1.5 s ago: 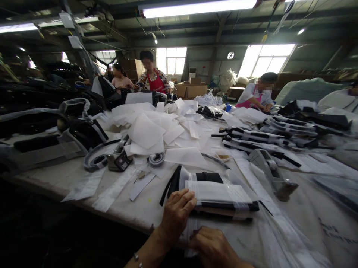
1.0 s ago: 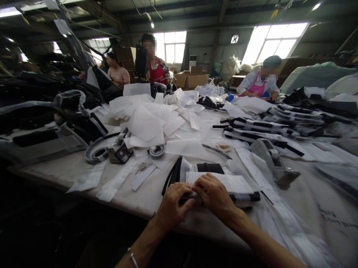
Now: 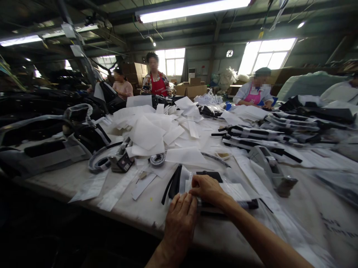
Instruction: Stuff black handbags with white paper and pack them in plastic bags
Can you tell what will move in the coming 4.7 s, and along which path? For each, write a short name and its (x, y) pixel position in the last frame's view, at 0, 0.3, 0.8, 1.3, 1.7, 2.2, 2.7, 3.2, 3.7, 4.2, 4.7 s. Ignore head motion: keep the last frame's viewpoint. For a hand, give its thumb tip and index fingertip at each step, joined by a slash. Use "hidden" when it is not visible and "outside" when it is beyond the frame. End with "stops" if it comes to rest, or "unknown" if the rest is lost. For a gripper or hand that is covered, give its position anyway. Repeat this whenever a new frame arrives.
black handbag wrapped in white paper: (215, 194) (212, 192) (212, 192) (212, 192) (212, 192) (212, 192) (212, 192) (212, 192) (206, 204) (208, 201) (209, 203)
narrow white paper strip: (189, 185) (193, 190) (194, 188) (195, 187) (194, 186) (192, 189) (193, 196) (195, 204) (196, 212) (197, 217) (197, 216)
white paper sheet: (187, 156) (187, 156) (187, 156) (187, 156) (187, 156) (187, 156) (187, 156) (187, 156) (187, 156) (186, 151) (155, 122)
left hand: (196, 209)/(199, 198) (197, 209)/(198, 198) (194, 207)/(198, 196) (194, 208)/(198, 196) (195, 207)/(198, 196) (200, 218)/(202, 198) (201, 224)/(203, 198) (201, 223)/(202, 199) (192, 194)/(192, 193) (178, 159)/(184, 157) (161, 134)/(159, 127)
right hand: (193, 191)/(194, 189) (198, 181)/(199, 180) (301, 170)/(301, 174) (284, 165)/(284, 171) (297, 186)/(301, 192) (233, 196)/(237, 200) (198, 201)/(195, 198) (191, 199)/(186, 182) (189, 186)/(190, 179) (187, 189)/(188, 183) (187, 189)/(188, 184)

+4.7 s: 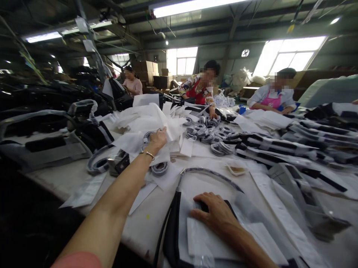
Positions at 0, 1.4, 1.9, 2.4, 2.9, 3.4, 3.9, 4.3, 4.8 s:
white paper sheet: (159, 124) (166, 128) stops
small brown hang tag: hidden hidden hidden hidden hidden hidden (181, 152) (215, 189) (213, 188)
left hand: (166, 138)/(164, 129) (183, 161)/(182, 156) unknown
right hand: (192, 210)/(193, 201) (193, 202)/(197, 200) (194, 202)/(197, 200) (194, 201)/(197, 201) (194, 202)/(197, 202) (194, 202)/(198, 203) (200, 196)/(199, 190) (211, 189)/(209, 184) (212, 184)/(210, 186)

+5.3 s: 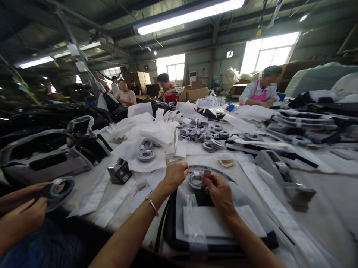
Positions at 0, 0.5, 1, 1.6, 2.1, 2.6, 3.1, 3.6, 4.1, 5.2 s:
coiled wrapped strap: (195, 179) (195, 174) (189, 173) (187, 173) (184, 171) (183, 171) (182, 176) (179, 181) (181, 179) (182, 183)
small brown hang tag: (206, 179) (214, 173) (209, 175) (197, 166) (198, 169) (192, 168) (188, 167) (184, 167) (186, 165) hidden
left hand: (190, 173)/(189, 173) (191, 171)/(193, 166) (187, 170)/(187, 166) (189, 170)/(189, 167) (187, 168)/(189, 165) (189, 167)/(189, 162) (190, 167)/(189, 169) (188, 170)/(184, 175) (186, 166)/(186, 170) (189, 175)/(188, 172)
right hand: (203, 176)/(203, 177) (208, 172)/(208, 175) (206, 176)/(207, 175) (191, 168)/(195, 168) (193, 172)/(194, 173) (194, 167)/(190, 168) (189, 172)/(187, 175) (187, 174)/(186, 178) (186, 170)/(189, 169) (189, 173)/(188, 176)

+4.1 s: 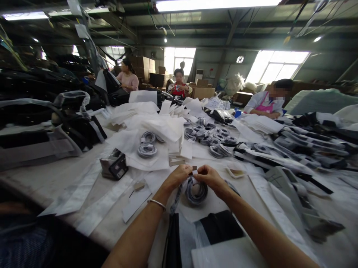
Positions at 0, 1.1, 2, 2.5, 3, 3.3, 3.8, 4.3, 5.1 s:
black handbag wrapped in white paper: (217, 241) (219, 242) (219, 244) (220, 244) (220, 246) (220, 245) (221, 247) (219, 251) (222, 249)
coiled wrapped strap: (196, 191) (198, 195) (199, 200) (200, 201) (200, 201) (200, 201) (199, 200) (200, 202) (198, 191)
left hand: (195, 170)/(193, 175) (197, 182)/(196, 178) (198, 190)/(200, 180) (197, 190)/(201, 186) (198, 191)/(202, 189) (197, 190)/(199, 188) (197, 188)/(197, 186) (197, 192)/(201, 185) (199, 184)/(196, 183)
right hand: (194, 176)/(197, 174) (198, 179)/(196, 182) (200, 188)/(199, 184) (197, 182)/(202, 186) (199, 180)/(202, 184) (199, 180)/(200, 185) (201, 185)/(198, 189) (197, 201)/(195, 186) (336, 206)/(335, 210)

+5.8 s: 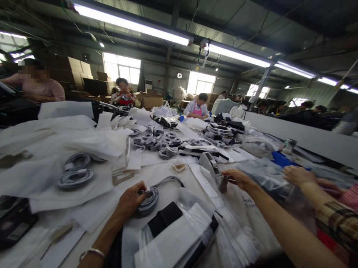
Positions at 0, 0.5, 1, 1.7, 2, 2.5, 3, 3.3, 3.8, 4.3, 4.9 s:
coiled wrapped strap: (147, 200) (146, 199) (149, 199) (150, 204) (148, 204) (149, 201) (150, 205) (149, 203) (146, 203) (150, 199) (160, 194)
left hand: (148, 192)/(145, 193) (148, 191)/(144, 193) (148, 193)/(146, 193) (145, 195)/(147, 193) (145, 196)/(146, 192) (147, 194)/(146, 192) (145, 195)/(147, 192) (145, 195)/(148, 189) (148, 192)/(147, 189) (136, 185)/(136, 184) (116, 183)/(119, 177)
right hand: (222, 172)/(222, 173) (229, 183)/(233, 188) (182, 175)/(184, 177) (148, 194)/(151, 190) (149, 197)/(150, 193) (146, 180)/(150, 179) (148, 195)/(148, 196) (147, 195)/(148, 198) (146, 195)/(149, 190) (149, 196)/(150, 190) (159, 191)/(156, 186)

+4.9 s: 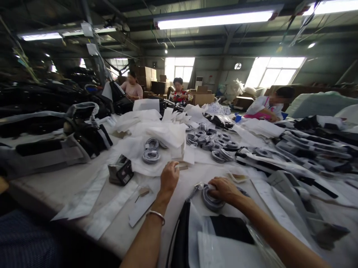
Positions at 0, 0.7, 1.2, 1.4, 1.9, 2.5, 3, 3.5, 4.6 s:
small brown hang tag: (182, 167) (184, 176) (184, 176) (184, 176) (184, 176) (184, 176) (184, 176) (184, 176) (184, 170)
small brown hang tag with string: (143, 191) (143, 191) (143, 191) (141, 188) (140, 188) (138, 206) (152, 204) hidden hidden
left hand: (176, 169)/(178, 164) (168, 167)/(169, 165) (169, 181)/(169, 178) (148, 191)/(150, 188) (144, 192)/(144, 191) (146, 208)/(145, 207) (159, 210)/(154, 208) (168, 191)/(169, 183) (177, 170)/(181, 171)
right hand: (212, 192)/(209, 186) (190, 222)/(182, 209) (178, 255)/(171, 235) (179, 259)/(169, 229) (179, 260)/(176, 241) (183, 260)/(178, 239) (184, 260)/(178, 239) stops

